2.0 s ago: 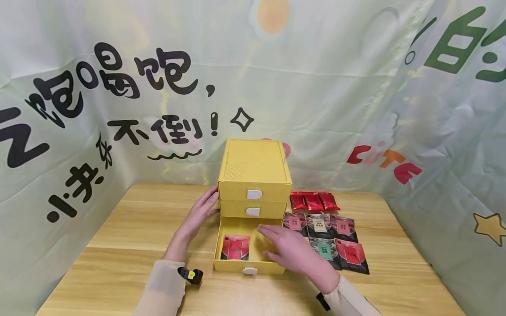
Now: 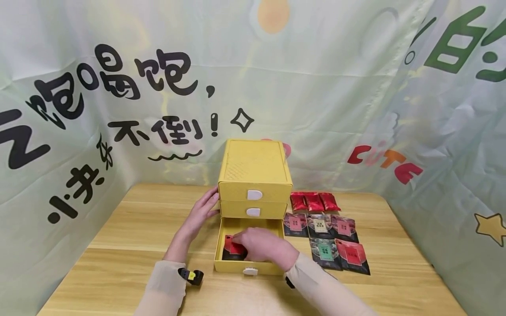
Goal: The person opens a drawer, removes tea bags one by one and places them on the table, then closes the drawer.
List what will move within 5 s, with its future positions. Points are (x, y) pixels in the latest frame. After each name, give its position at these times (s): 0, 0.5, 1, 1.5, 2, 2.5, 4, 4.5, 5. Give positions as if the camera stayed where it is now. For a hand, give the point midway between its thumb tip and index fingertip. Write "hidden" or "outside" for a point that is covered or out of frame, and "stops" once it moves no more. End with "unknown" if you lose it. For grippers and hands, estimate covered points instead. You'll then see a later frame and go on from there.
red and black tea bag: (235, 248) (236, 243) (238, 241) (242, 242) (250, 239) (261, 236) (298, 231) (295, 242) (294, 245)
right hand: (240, 254) (241, 248) (244, 243) (249, 242) (259, 239) (272, 238) (309, 235) (307, 245) (304, 248)

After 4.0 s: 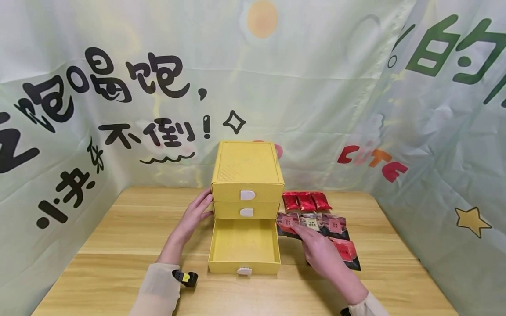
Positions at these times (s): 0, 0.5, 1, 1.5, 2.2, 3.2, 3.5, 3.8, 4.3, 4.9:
red and black tea bag: (291, 230) (288, 240) (287, 244) (289, 250) stops
right hand: (301, 233) (299, 243) (297, 246) (293, 254) (292, 252) (257, 265) (248, 273) (246, 277) (246, 274) (247, 265)

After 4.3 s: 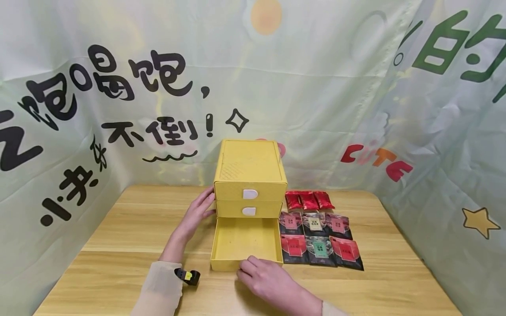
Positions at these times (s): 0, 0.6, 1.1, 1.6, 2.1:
yellow drawer with white tab: (247, 246) (247, 241) (247, 237) (249, 230) (248, 225)
right hand: (248, 273) (249, 265) (250, 258) (252, 243) (252, 234)

